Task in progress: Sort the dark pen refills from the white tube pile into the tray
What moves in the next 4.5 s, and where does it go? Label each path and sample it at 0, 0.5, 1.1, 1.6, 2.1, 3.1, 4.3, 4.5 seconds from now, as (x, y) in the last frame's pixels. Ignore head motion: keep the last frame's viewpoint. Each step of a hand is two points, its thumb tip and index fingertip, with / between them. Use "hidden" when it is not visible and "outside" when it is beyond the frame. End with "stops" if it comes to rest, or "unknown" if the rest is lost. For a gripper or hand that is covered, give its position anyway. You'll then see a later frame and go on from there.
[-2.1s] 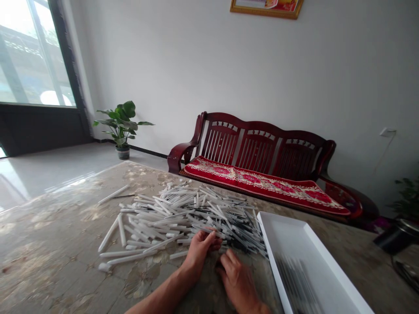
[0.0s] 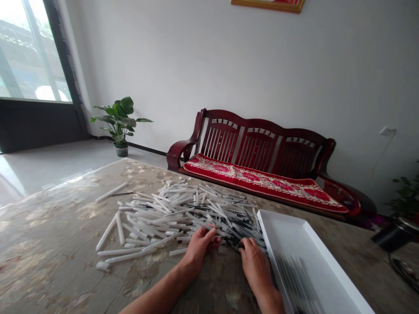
translucent pen barrel: (209, 229) (212, 231) (216, 233) (217, 236) (218, 237) (218, 238) (228, 224) (228, 225)
left hand: (217, 228)/(215, 229) (220, 232)/(217, 231) (222, 234)/(219, 233) (224, 238)/(221, 238) (225, 239)/(222, 241) (226, 238)/(224, 242) (208, 230)/(215, 215) (207, 234)/(216, 218)
right hand: (243, 248)/(239, 248) (234, 240)/(234, 239) (232, 240)/(231, 240) (233, 241)/(230, 248) (234, 241)/(232, 252) (231, 244)/(229, 247) (237, 240)/(234, 238) (238, 241)/(233, 238)

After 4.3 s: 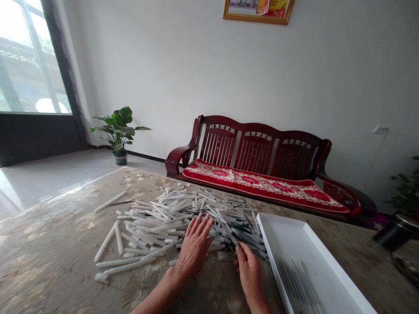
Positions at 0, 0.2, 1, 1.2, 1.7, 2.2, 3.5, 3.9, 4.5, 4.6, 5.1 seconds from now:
translucent pen barrel: (227, 229) (227, 230) (228, 234) (228, 234) (226, 238) (226, 239) (224, 254) (295, 252) (310, 282) (312, 287) hidden
left hand: (208, 236)/(214, 220) (207, 240)/(215, 224) (200, 235)/(206, 229) (200, 237)/(207, 230) (204, 231)/(206, 231) (206, 231)/(208, 230) (216, 244)/(216, 245) (205, 233)/(207, 225) (203, 232)/(206, 230) (201, 231)/(204, 228) (200, 233)/(205, 232)
right hand: (237, 245)/(234, 243) (238, 246)/(233, 243) (237, 248)/(233, 245) (237, 248)/(234, 245) (239, 251)/(236, 246) (243, 251)/(239, 247) (240, 264)/(233, 264) (305, 269)/(297, 265) unknown

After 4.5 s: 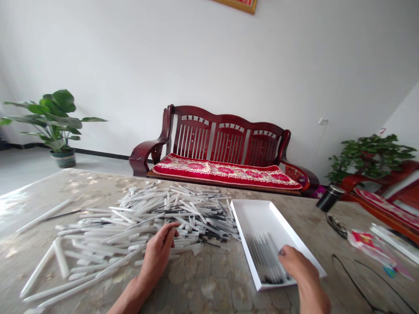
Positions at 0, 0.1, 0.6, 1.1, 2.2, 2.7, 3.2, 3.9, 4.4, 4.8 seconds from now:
dark pen refill: hidden hidden hidden hidden hidden hidden hidden (208, 237) (211, 229) (208, 229)
left hand: (175, 229)/(179, 226) (172, 228)/(176, 224) (172, 231)/(177, 228) (188, 251)/(190, 245) (181, 235)/(187, 232) (183, 238)/(189, 234) (192, 249)/(196, 248) (185, 241)/(191, 238) (187, 242)/(193, 240) (188, 244)/(194, 240)

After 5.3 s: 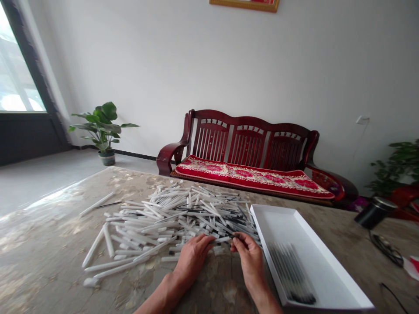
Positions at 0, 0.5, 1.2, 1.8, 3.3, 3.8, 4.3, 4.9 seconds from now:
translucent pen barrel: (221, 240) (222, 241) (222, 246) (223, 246) (225, 252) (236, 235) (229, 234) (226, 238)
left hand: (210, 243)/(215, 241) (210, 243)/(215, 241) (210, 247)/(216, 247) (212, 247)/(216, 247) (216, 254)/(220, 253) (216, 254)/(218, 250) (206, 238)/(209, 237) (207, 235)/(210, 235)
right hand: (234, 238)/(234, 235) (233, 238)/(232, 237) (233, 241)/(232, 252) (232, 244)/(232, 251) (231, 245)/(231, 261) (247, 236)/(242, 238) (244, 239)/(239, 238) (243, 241)/(237, 239)

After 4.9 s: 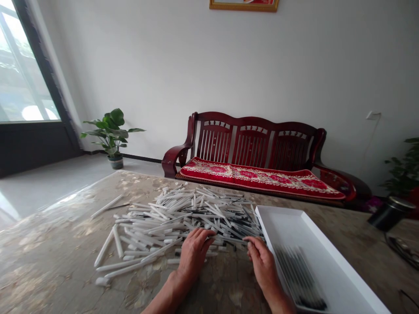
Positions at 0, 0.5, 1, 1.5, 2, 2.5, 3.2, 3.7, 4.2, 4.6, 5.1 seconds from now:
translucent pen barrel: (231, 240) (230, 244) (227, 252) (225, 253) (235, 243) hidden hidden hidden hidden hidden hidden
left hand: (212, 237)/(215, 237) (215, 243)/(218, 244) (215, 249)/(220, 249) (216, 251)/(220, 253) (209, 243)/(215, 230) (204, 238)/(210, 233) (194, 227)/(198, 222) (187, 220)/(189, 217) (182, 218)/(183, 215) (193, 225)/(195, 224) (214, 255)/(222, 254)
right hand: (249, 243)/(243, 241) (247, 245)/(241, 246) (239, 259)/(234, 265) (235, 254)/(232, 262) (244, 247)/(243, 255) unknown

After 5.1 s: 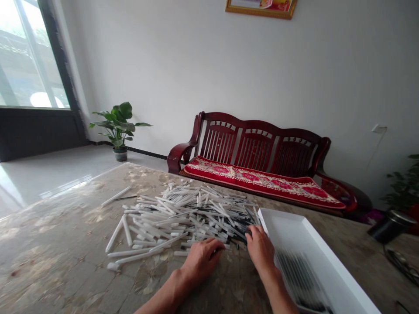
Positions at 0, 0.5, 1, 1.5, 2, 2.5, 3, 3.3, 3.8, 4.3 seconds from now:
dark pen refill: hidden hidden hidden hidden hidden hidden (247, 237) (252, 235) (239, 238) (232, 243)
left hand: (218, 251)/(226, 251) (217, 251)/(223, 252) (219, 255)/(220, 259) (220, 253)/(221, 257) (221, 237)/(220, 242) (221, 236)/(218, 239) (218, 232)/(215, 235) (214, 227)/(211, 233) (208, 225)/(207, 228) (219, 232)/(217, 236)
right hand: (250, 234)/(248, 230) (245, 233)/(242, 230) (231, 234)/(227, 234) (231, 237)/(229, 237) (242, 241)/(238, 239) (255, 244)/(252, 245) (252, 238)/(250, 243) (258, 237)/(257, 237) (249, 241)/(246, 242) (240, 246)/(239, 249)

